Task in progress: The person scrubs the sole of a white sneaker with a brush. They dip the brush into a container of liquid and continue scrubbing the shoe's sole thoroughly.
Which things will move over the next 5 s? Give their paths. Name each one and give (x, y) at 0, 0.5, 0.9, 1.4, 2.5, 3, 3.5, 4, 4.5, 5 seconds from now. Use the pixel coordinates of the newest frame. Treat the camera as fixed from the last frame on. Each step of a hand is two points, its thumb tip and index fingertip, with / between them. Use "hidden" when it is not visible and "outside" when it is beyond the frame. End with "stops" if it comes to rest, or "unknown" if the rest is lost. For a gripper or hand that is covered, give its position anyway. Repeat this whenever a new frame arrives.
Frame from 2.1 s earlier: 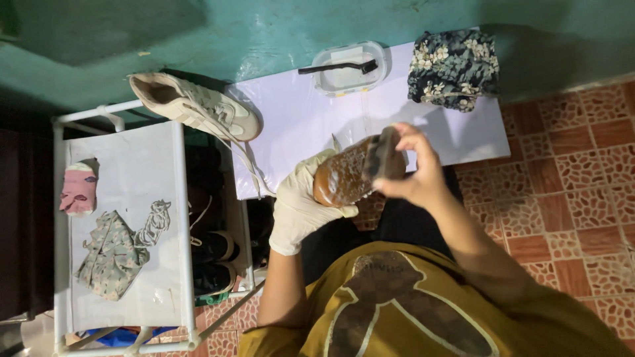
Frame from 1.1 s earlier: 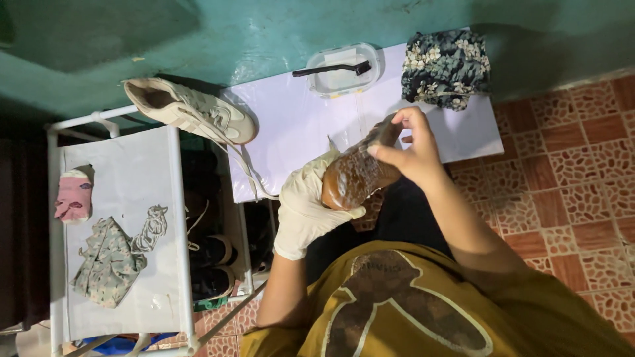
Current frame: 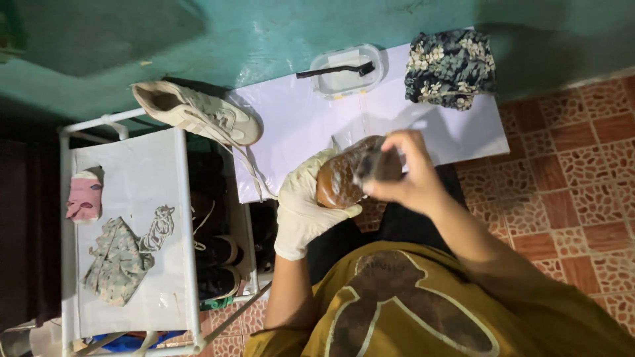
white sneaker with soapy brown sole: (349, 176) (350, 175) (351, 175) (340, 174) (341, 178) (346, 179) (351, 182) (351, 184) (341, 188) (345, 191)
wooden scrub brush: (377, 167) (381, 170) (378, 178) (379, 160) (386, 167) (388, 149) (383, 139) (376, 142) (359, 171) (362, 177)
left hand: (365, 202)/(325, 145) (367, 202)/(327, 146) (364, 204)/(325, 150) (352, 198)/(316, 146) (343, 214)/(324, 156) (342, 212)/(330, 166) (349, 210)/(339, 172) (351, 210)/(339, 171) (356, 215)/(342, 169) (363, 209)/(351, 169)
right hand: (366, 185)/(386, 146) (373, 189)/(394, 153) (367, 209)/(392, 166) (371, 183)/(391, 144) (381, 187)/(397, 144) (378, 163)/(399, 131) (372, 145)/(396, 121) (367, 154)/(390, 118) (351, 196)/(372, 147) (355, 212)/(378, 161)

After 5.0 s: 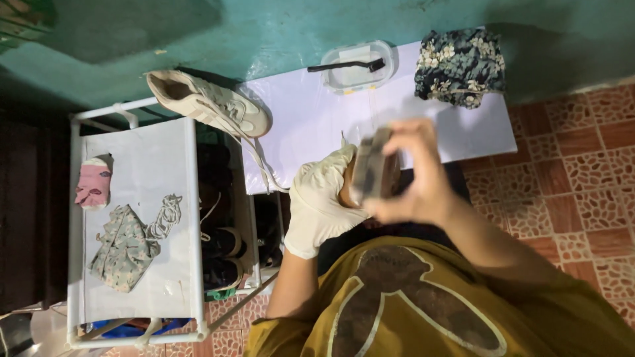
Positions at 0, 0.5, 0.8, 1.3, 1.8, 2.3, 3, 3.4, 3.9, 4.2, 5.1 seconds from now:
white sneaker with soapy brown sole: (355, 178) (365, 175) (363, 173) (361, 171) (358, 170) (354, 166) (353, 160) (355, 164) (362, 169) (357, 171) (361, 178)
wooden scrub brush: (372, 167) (386, 182) (386, 170) (380, 182) (382, 181) (389, 168) (397, 160) (389, 160) (387, 160) (379, 163) (376, 144)
left hand: (372, 197)/(362, 157) (381, 197)/(370, 156) (381, 206)/(367, 165) (373, 197)/(359, 172) (371, 199)/(349, 150) (363, 199)/(343, 147) (351, 195)/(333, 140) (358, 195)/(346, 151) (371, 206)/(356, 161) (375, 215)/(357, 171) (370, 215)/(354, 167)
right hand: (364, 201)/(388, 151) (378, 226)/(400, 175) (379, 200)/(402, 155) (375, 220)/(393, 170) (374, 217)/(393, 169) (381, 199)/(398, 158) (392, 181)/(409, 144) (382, 180)/(400, 141) (379, 190)/(401, 143) (368, 189)/(389, 143) (367, 170)/(392, 124)

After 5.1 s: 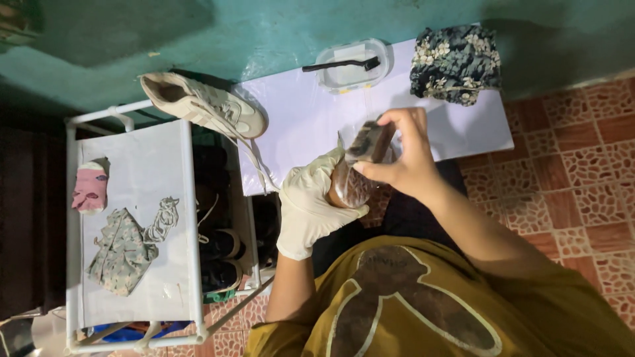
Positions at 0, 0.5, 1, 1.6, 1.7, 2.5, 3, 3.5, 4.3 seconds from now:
white sneaker with soapy brown sole: (355, 178) (353, 177) (356, 173) (355, 169) (355, 168) (352, 163) (354, 161) (357, 163) (361, 170)
wooden scrub brush: (370, 144) (374, 156) (379, 165) (389, 159) (389, 167) (391, 154) (391, 160) (390, 135) (387, 128)
left hand: (365, 216)/(348, 167) (368, 213)/(350, 158) (372, 214)/(355, 162) (369, 207)/(351, 152) (367, 208)/(347, 152) (362, 201)/(336, 141) (355, 199)/(343, 147) (355, 196)/(342, 151) (364, 199)/(345, 148)
right hand: (362, 170)/(386, 123) (364, 180)/(387, 127) (373, 189)/(392, 139) (385, 181)/(402, 135) (383, 198)/(398, 150) (388, 180)/(396, 144) (386, 189)/(404, 143) (380, 157)/(407, 117) (372, 143)/(397, 104)

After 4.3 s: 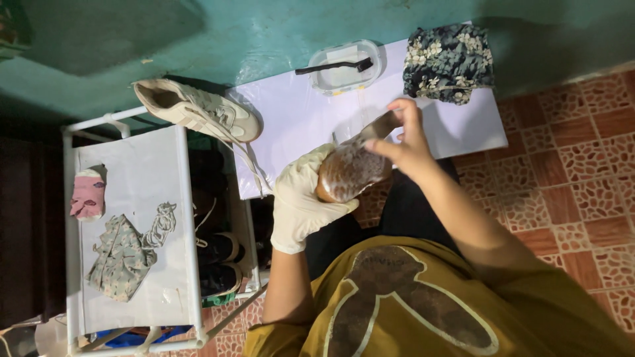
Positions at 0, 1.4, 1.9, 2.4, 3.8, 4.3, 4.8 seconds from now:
white sneaker with soapy brown sole: (353, 170) (326, 161) (322, 159) (320, 160) (323, 150) stops
wooden scrub brush: (380, 127) (356, 127) (357, 129) (360, 134) (367, 150) (368, 139) (364, 143)
left hand: (357, 198)/(338, 148) (327, 194)/(313, 144) (314, 192)/(308, 144) (319, 194)/(311, 140) (315, 183)/(308, 124) (317, 186)/(312, 128) (313, 186)/(308, 132)
right hand: (365, 142)/(390, 103) (350, 146)/(366, 100) (350, 153)/(368, 104) (351, 159)/(370, 114) (363, 178)/(374, 130) (360, 158)/(386, 120) (356, 161)/(380, 153)

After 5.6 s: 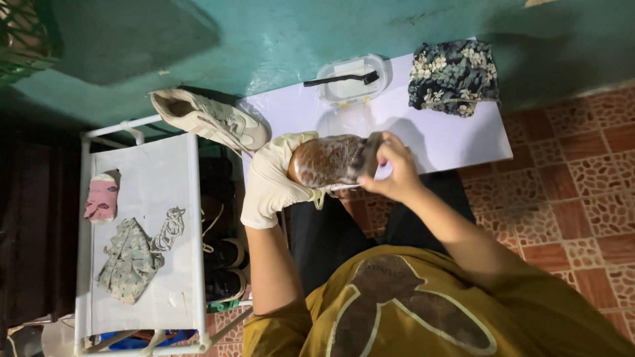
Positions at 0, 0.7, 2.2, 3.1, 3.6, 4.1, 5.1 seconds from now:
left hand: (317, 193)/(313, 139) (315, 184)/(309, 131) (315, 180)/(314, 128) (317, 181)/(319, 129) (312, 182)/(314, 129) (310, 180)/(309, 126) (312, 184)/(309, 130)

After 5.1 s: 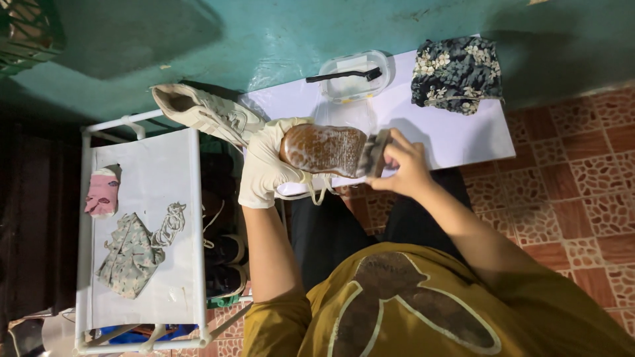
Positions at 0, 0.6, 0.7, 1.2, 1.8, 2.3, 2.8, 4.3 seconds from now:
wooden scrub brush: (374, 155) (373, 156) (368, 165) (368, 164) (372, 158) (369, 168) (369, 167) (370, 160)
right hand: (367, 182)/(390, 164) (367, 182)/(390, 165) (365, 190)/(388, 174) (365, 189)/(387, 172) (369, 183)/(389, 166) (365, 194)/(387, 177) (364, 193)/(387, 177) (362, 184)/(387, 170)

